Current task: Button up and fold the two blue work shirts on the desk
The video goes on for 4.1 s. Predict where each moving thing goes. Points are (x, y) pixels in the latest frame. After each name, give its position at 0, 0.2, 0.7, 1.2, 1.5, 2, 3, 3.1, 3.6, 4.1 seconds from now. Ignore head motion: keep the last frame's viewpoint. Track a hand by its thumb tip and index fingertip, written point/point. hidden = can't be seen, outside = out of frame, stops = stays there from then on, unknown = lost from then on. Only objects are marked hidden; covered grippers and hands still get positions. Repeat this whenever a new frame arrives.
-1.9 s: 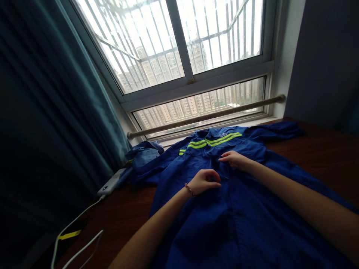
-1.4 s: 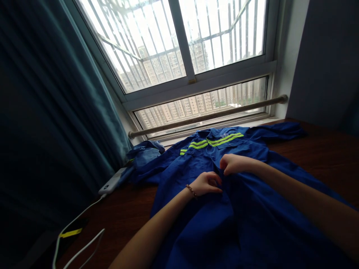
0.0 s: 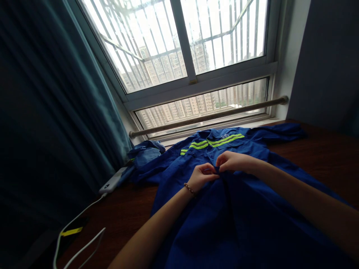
left hand: (221, 178)/(216, 174) (221, 176)/(216, 173) (219, 176)/(216, 171) (222, 176)/(217, 172) (222, 175)/(216, 169) (220, 171)/(216, 173) unknown

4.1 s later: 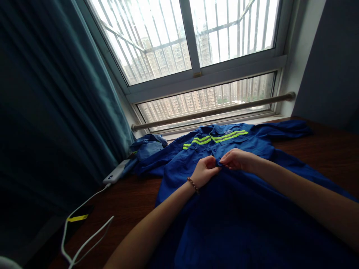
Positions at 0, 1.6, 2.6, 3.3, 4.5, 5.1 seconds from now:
left hand: (226, 169)/(218, 167) (224, 194)/(226, 188) (228, 177)/(220, 173) (231, 178)/(223, 173) (233, 166)/(224, 167) (232, 163)/(222, 163)
right hand: (221, 161)/(222, 162) (232, 166)/(229, 164) (228, 177)/(225, 170) (228, 168)/(226, 168) (229, 170)/(227, 167) (229, 164)/(233, 161)

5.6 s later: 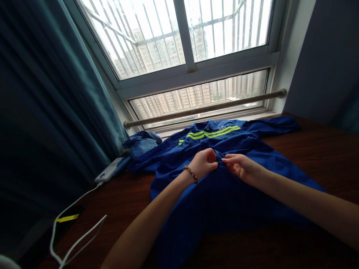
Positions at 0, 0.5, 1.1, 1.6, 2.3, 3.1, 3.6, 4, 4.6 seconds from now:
left hand: (219, 165)/(217, 162) (220, 164)/(222, 154) (213, 156)/(211, 154) (230, 192)/(227, 185) (230, 172)/(224, 169) (223, 162)/(217, 159) (221, 160)/(217, 157) (220, 161)/(217, 157) (222, 163)/(218, 159)
right hand: (223, 162)/(228, 156) (222, 159)/(223, 156) (226, 180)/(210, 169) (225, 162)/(225, 158) (226, 152)/(227, 150) (224, 156)/(221, 155) (224, 155)/(221, 154) (223, 156)/(221, 153) (224, 156)/(223, 157)

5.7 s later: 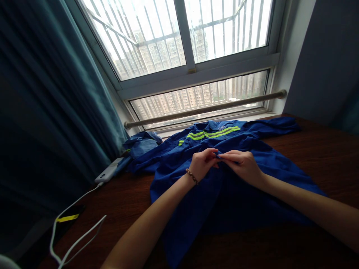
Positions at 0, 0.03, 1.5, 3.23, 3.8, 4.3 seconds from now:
blue work shirt with yellow reflective stripes: (223, 169) (223, 169) (222, 173) hidden (229, 205) (223, 179)
left hand: (221, 160)/(218, 152) (221, 160)/(219, 153) (232, 239)/(219, 202) unknown
right hand: (224, 159)/(217, 158) (224, 160)/(217, 158) (228, 195)/(224, 195) unknown

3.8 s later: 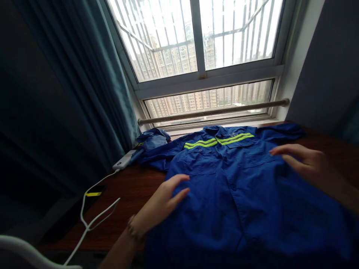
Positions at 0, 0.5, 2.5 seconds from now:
blue work shirt with yellow reflective stripes: (230, 184) (225, 175) (221, 166)
left hand: (188, 189)/(191, 178) (191, 146)/(184, 146) (218, 139)/(213, 137)
right hand: (266, 150)/(260, 149) (245, 140)/(250, 137) (282, 129)/(286, 126)

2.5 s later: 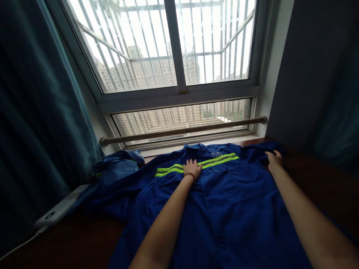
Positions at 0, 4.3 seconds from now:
left hand: (202, 164)/(196, 160) (164, 165)/(163, 164)
right hand: (268, 151)/(271, 147) (251, 155)/(252, 155)

